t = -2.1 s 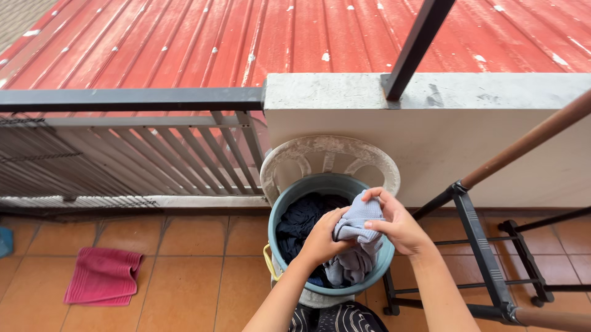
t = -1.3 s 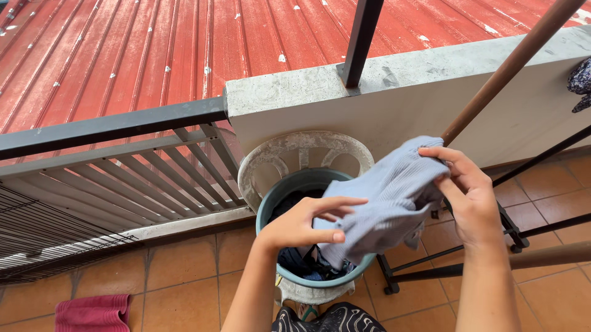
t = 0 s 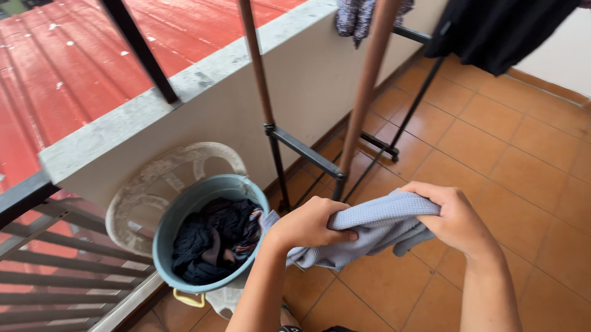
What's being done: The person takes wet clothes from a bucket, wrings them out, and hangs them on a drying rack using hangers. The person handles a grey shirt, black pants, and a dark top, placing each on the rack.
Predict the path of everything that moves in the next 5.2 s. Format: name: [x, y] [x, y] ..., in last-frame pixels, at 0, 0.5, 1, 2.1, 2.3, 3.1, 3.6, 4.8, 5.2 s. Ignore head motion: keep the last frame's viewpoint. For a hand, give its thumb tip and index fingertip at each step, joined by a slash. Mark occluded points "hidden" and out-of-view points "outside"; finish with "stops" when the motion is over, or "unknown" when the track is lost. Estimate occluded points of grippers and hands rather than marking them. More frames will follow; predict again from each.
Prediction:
grey waffle-knit shirt: [369, 229] [462, 261] [517, 210] outside outside outside outside outside outside
left hand: [355, 240]/[353, 222] [476, 202]/[498, 192] [537, 148]/[554, 141] outside outside outside outside outside outside
right hand: [411, 213]/[395, 202] [461, 290]/[457, 268] [551, 258]/[559, 257] outside outside outside outside outside outside

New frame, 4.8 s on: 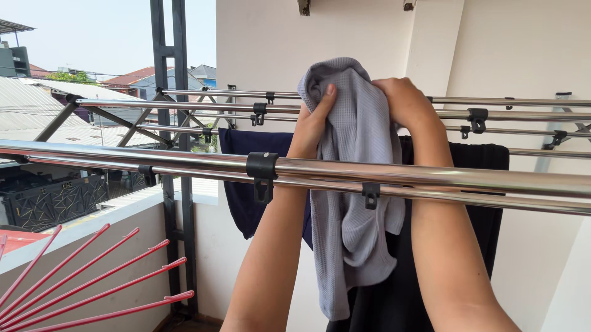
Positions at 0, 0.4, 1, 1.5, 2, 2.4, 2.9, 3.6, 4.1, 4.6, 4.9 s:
grey waffle-knit shirt: [353, 166] [337, 154] [349, 157] [367, 149] [331, 152] [321, 157] [333, 191] [333, 191] hidden hidden hidden
left hand: [331, 91]/[336, 92] [325, 78]/[325, 97] [345, 93]/[332, 105] [312, 64]/[289, 89] [217, 57]/[185, 63] [217, 83]/[219, 94] [287, 208]/[270, 181] outside unknown
right hand: [381, 87]/[372, 79] [379, 126]/[384, 88] [458, 57]/[468, 63] [456, 83]/[459, 77] [409, 84]/[414, 91] [418, 115]/[420, 110] [367, 203]/[378, 171] outside unknown

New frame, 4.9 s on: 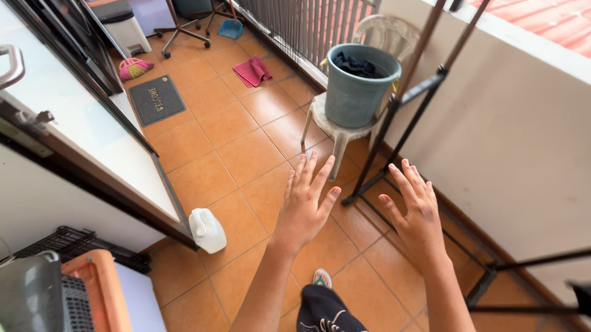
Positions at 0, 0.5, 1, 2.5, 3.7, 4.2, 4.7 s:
black bra: hidden hidden hidden [353, 22] [330, 65] [358, 148] [434, 221]
left hand: [339, 191]/[331, 159] [309, 111]/[302, 91] [300, 54]/[301, 39] [349, 55]/[355, 41] [343, 64]/[342, 74] [385, 156]/[388, 161] [450, 230]/[460, 235]
right hand: [382, 197]/[393, 166] [337, 110]/[343, 86] [319, 66]/[327, 50] [354, 45]/[358, 44] [355, 95]/[358, 95] [367, 185]/[363, 191] [471, 270]/[458, 272]

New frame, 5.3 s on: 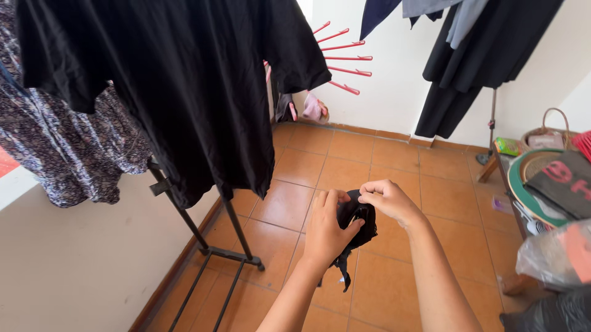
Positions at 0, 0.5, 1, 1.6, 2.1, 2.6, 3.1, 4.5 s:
black bra: [356, 221] [377, 137] [351, 89] [303, 78] [334, 76] [334, 76] hidden hidden
left hand: [360, 221]/[345, 198] [360, 135]/[360, 122] [332, 100]/[335, 84] [314, 94]/[301, 85] [324, 96]/[311, 86] [328, 153]/[312, 152] outside unknown
right hand: [362, 198]/[365, 202] [363, 122]/[364, 127] [339, 88]/[344, 91] [293, 82]/[290, 76] [310, 85]/[301, 73] [316, 149]/[308, 148] [322, 313]/[307, 322] outside

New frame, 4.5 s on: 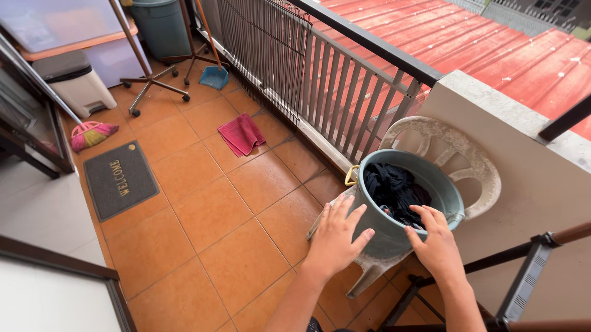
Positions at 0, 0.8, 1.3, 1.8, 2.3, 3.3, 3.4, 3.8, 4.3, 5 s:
dark top: [388, 187] [388, 187] [382, 168] [416, 116] [445, 110] [429, 84] [413, 98] [445, 89] [539, 161] [485, 261]
left hand: [373, 231]/[363, 205] [373, 182]/[378, 158] [369, 178]/[383, 147] [411, 134]/[422, 120] [467, 101]/[466, 107] [448, 88]/[483, 64] [453, 94]/[472, 83] [425, 112]/[463, 84] [470, 177]/[465, 192] [520, 234]/[526, 253]
right hand: [407, 226]/[412, 205] [381, 185]/[391, 173] [386, 165]/[385, 167] [445, 121]/[451, 107] [485, 135]/[538, 117] [439, 115]/[468, 75] [426, 120]/[456, 95] [491, 82]/[496, 74] outside [586, 294]/outside

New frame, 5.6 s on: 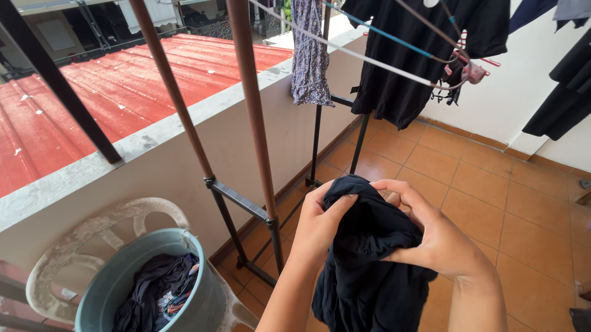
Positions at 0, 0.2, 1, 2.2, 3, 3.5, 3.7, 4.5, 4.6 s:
dark top: [369, 258] [367, 240] [350, 178] [331, 163] [366, 155] [379, 165] [382, 172] [395, 167] [396, 166]
thin teal wire hanger: [402, 39] [402, 39] [402, 39] outside [435, 64] [392, 107] [375, 130] [381, 103] [381, 102]
left hand: [355, 195]/[362, 190] [367, 175]/[376, 172] [283, 120]/[285, 114] [315, 111]/[307, 109] [350, 104]/[343, 84] [311, 125]/[310, 103] [314, 114]/[313, 112] [378, 118]/[366, 115] [373, 112]/[367, 107]
right hand: [373, 261]/[370, 192] [424, 245]/[397, 175] [411, 167]/[395, 159] outside [427, 68]/[420, 60] [382, 122]/[375, 125] [374, 145]/[370, 146] [380, 120]/[370, 108] [404, 127]/[391, 97]

